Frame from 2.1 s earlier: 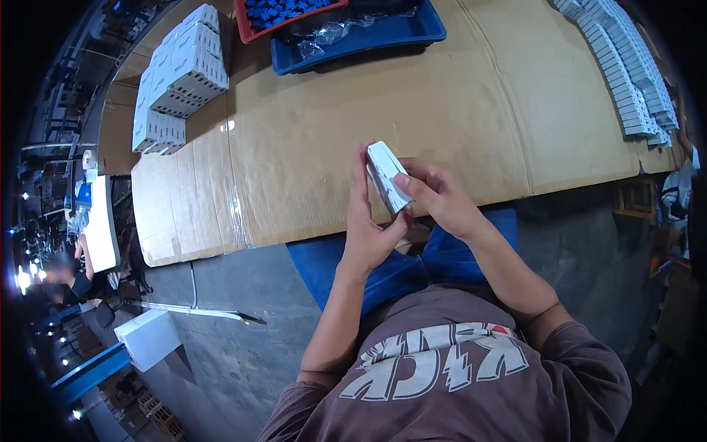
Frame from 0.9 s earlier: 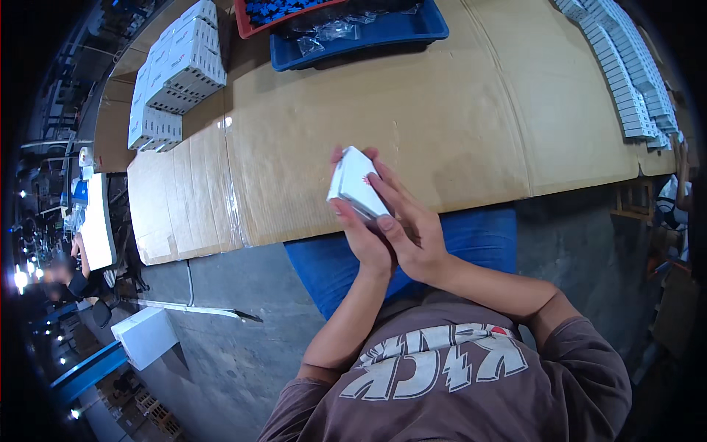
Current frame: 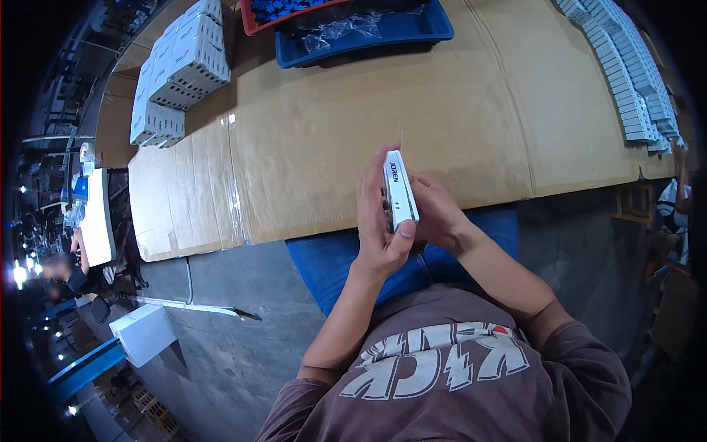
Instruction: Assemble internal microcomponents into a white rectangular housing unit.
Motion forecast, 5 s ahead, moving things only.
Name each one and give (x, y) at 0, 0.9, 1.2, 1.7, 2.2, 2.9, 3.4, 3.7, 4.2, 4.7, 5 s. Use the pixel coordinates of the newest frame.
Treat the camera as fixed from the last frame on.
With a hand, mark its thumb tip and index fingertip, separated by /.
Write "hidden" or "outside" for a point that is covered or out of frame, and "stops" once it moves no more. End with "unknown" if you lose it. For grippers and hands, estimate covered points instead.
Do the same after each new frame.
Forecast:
white square housing base: (395, 191) (373, 195) (369, 187) (396, 201) (403, 198) (346, 174) (342, 134) (347, 123) stops
white square housing cover: (409, 188) (388, 189) (382, 183) (407, 190) (421, 163) (417, 154) (401, 122) stops
small clear plastic bag: hidden hidden hidden hidden hidden hidden hidden hidden hidden (346, 58) (373, 84)
left hand: (410, 223)/(374, 149) (380, 214)/(365, 162) (384, 214)/(355, 156) (353, 173)/(399, 166) (357, 178)/(407, 170) (325, 187)/(322, 160) (370, 176)/(361, 149) (373, 172)/(359, 146) (371, 174)/(359, 153) (336, 110)/(341, 104) (356, 76)/(364, 85)
right hand: (405, 171)/(382, 182) (388, 200)/(377, 179) (391, 187)/(377, 174) (397, 233)/(388, 168) (444, 190)/(410, 144) (423, 178)/(429, 164) (403, 147)/(402, 129) (369, 76)/(371, 73) (332, 55)/(329, 53) (362, 54)/(365, 52) (390, 91)/(383, 81)

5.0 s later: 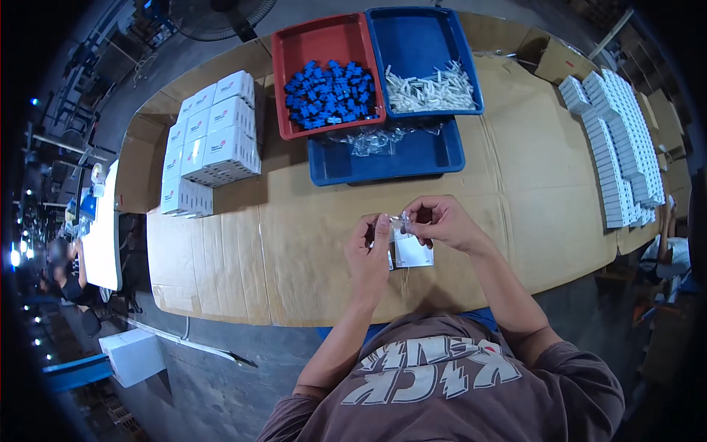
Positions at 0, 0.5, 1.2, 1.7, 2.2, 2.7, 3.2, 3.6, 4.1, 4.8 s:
small clear plastic bag: (397, 223) (385, 232) (390, 241) (382, 244) (386, 252) (387, 253) (406, 266) (393, 267) (383, 256) (414, 252)
small white plastic piece: hidden hidden hidden hidden hidden hidden hidden hidden (438, 82) (428, 226)
left hand: (385, 219)/(389, 221) (380, 230)/(379, 228) (401, 252)/(389, 219) (395, 247)/(385, 226) (400, 252)/(396, 231) (401, 254)/(394, 237) (418, 266)/(417, 256) (407, 269)/(404, 258) (381, 252)/(389, 243) (401, 239)/(422, 237)
right hand: (409, 232)/(405, 220) (397, 226)/(391, 227) (403, 231)/(397, 230) (403, 226)/(393, 228) (401, 237)/(390, 247) (414, 223)/(409, 219) (426, 85)/(423, 85) (421, 82)/(418, 82) (445, 83)/(438, 80) (433, 225)/(433, 218)

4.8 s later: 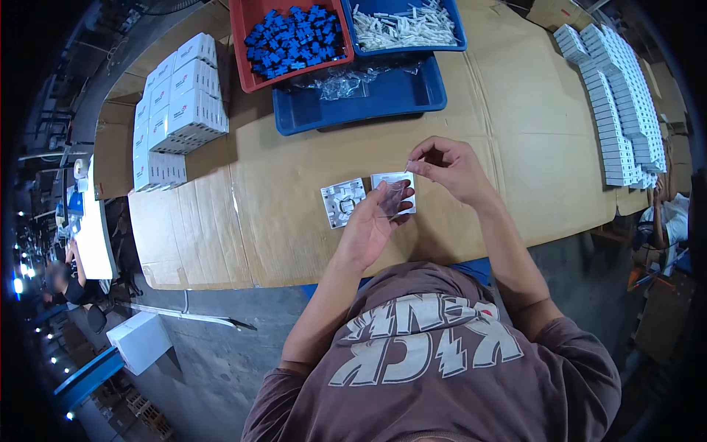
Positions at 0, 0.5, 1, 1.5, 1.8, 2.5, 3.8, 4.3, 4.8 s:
small white plastic piece: hidden hidden hidden hidden hidden hidden (413, 143) (394, 186) hidden
left hand: (376, 185)/(401, 182) (382, 194)/(401, 195) (375, 188)/(395, 187) (374, 180)/(399, 180) (373, 185)/(396, 184) (365, 194)/(394, 190) (367, 188)/(395, 184) (381, 188)/(402, 187) (375, 192)/(392, 190)
right hand: (412, 168)/(412, 160) (401, 198)/(395, 195) (387, 188)/(382, 199) (386, 178)/(380, 192) (389, 184)/(382, 193) (448, 17)/(440, 9) (418, 140)/(416, 134) (407, 188)/(401, 184) (390, 196)/(383, 198)

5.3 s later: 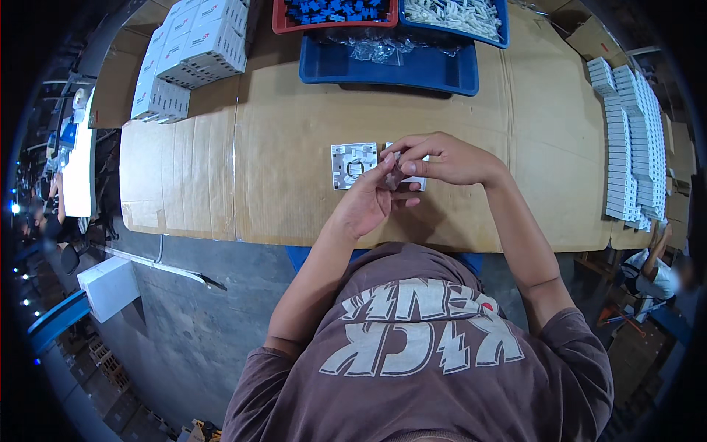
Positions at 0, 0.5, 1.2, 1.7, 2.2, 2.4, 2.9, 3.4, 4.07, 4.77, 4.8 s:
small white plastic piece: hidden hidden hidden hidden hidden hidden outside (429, 110) (399, 161) hidden hidden
right hand: (405, 169)/(393, 169) (396, 159)/(386, 168) (402, 181)/(399, 183) (435, 81)/(434, 81) (444, 17)/(445, 15) (443, 15)/(443, 16) outside (428, 97)/(428, 102) (410, 167)/(403, 157) (405, 173)/(397, 168) (405, 174)/(396, 170)

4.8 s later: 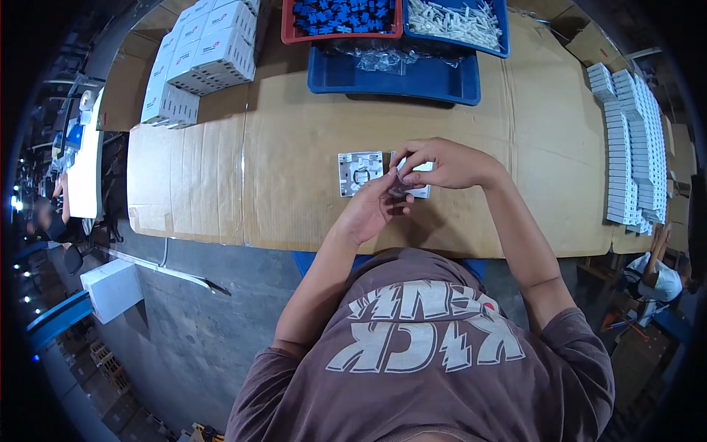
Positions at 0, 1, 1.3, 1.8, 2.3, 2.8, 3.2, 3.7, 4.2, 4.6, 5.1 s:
small clear plastic bag: (399, 183) (398, 183) (395, 182) (399, 185) (395, 185) (388, 184) (397, 182) (377, 163) (391, 169) (388, 171) (388, 178)
small white plastic piece: hidden hidden hidden hidden hidden (456, 2) (505, 36) (421, 144) (405, 151) (392, 157) hidden
left hand: (385, 170)/(407, 172) (387, 166)/(403, 171) (385, 166)/(402, 172) (380, 169)/(411, 176) (378, 170)/(410, 175) (372, 171)/(406, 175) (384, 166)/(412, 167) (356, 152)/(389, 149) (374, 156)/(399, 158) (372, 159)/(396, 161) (376, 166)/(394, 168)
right hand: (409, 183)/(401, 178) (397, 168)/(391, 176) (395, 166)/(389, 176) (424, 105)/(423, 108) (466, 17)/(469, 17) (466, 9)/(465, 9) (514, 43)/(508, 51) (429, 147)/(427, 144) (420, 150)/(412, 141) (405, 159)/(400, 152) (396, 174)/(391, 178)

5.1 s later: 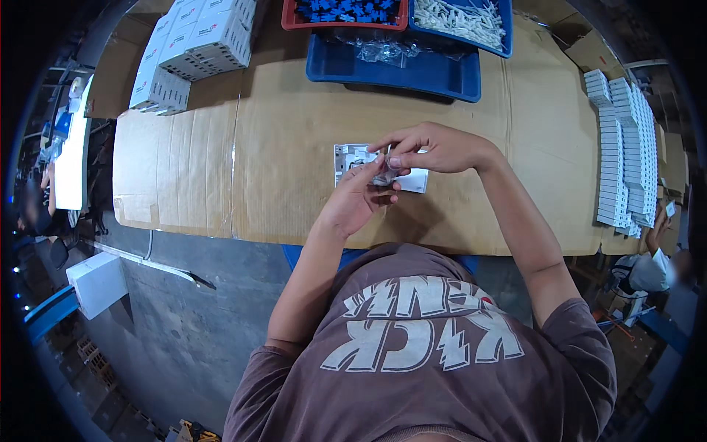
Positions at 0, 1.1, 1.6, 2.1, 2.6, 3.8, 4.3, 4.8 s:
small clear plastic bag: (386, 170) (390, 171) (384, 168) (387, 175) (391, 172) (395, 156) (399, 163) (399, 164)
small white plastic piece: hidden hidden hidden hidden (505, 16) (420, 134) (401, 149) hidden
left hand: (374, 157)/(392, 159) (376, 155)/(398, 155) (367, 154)/(397, 155) (371, 165)/(398, 166) (376, 164)/(402, 166) (379, 145)/(402, 146) (385, 149)/(407, 152) (388, 152)/(409, 155)
right hand: (396, 166)/(389, 170) (394, 158)/(381, 160) (412, 112)/(403, 115) (497, 25)/(498, 18) (500, 19)/(501, 17) (439, 130)/(433, 125) (410, 153)/(406, 147) (413, 160)/(407, 158)

